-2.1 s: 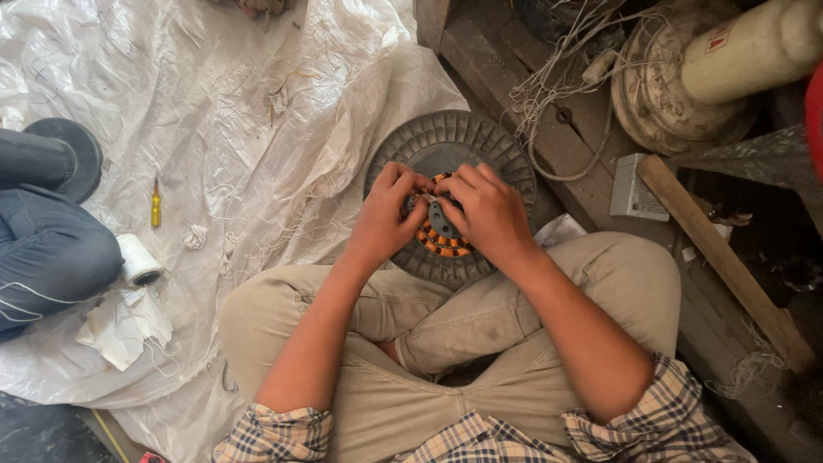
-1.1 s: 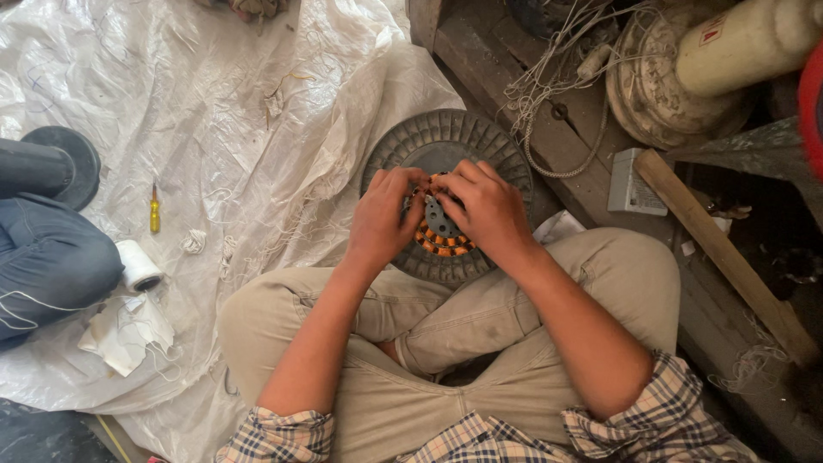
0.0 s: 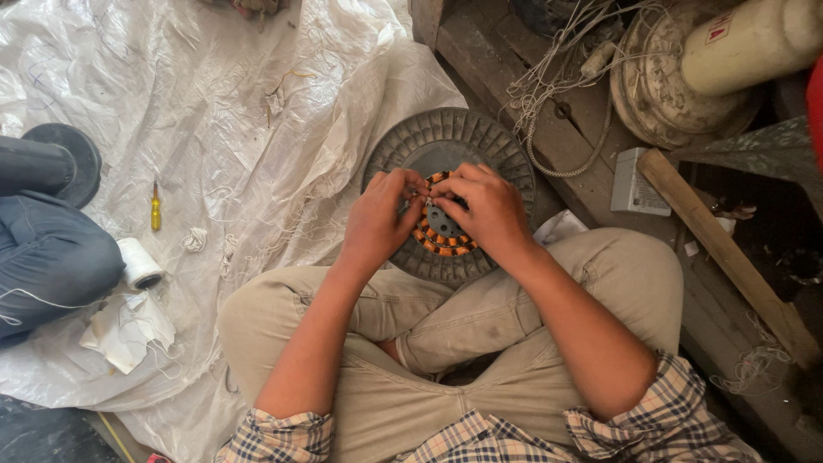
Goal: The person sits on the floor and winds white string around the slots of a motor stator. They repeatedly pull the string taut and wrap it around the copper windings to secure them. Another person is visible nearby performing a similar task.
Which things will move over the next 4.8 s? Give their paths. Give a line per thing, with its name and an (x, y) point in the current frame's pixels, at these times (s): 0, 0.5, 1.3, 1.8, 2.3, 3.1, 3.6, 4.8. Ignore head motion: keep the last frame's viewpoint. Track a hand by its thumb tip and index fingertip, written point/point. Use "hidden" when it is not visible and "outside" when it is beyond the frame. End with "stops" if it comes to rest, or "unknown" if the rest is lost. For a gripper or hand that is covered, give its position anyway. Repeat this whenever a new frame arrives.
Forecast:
right hand: (436, 201)/(436, 191) (434, 203)/(439, 194) (434, 201)/(437, 193) (439, 205)/(440, 194) (445, 200)/(449, 190) (449, 192)/(446, 170) (445, 194)/(444, 165) (443, 202)/(449, 199)

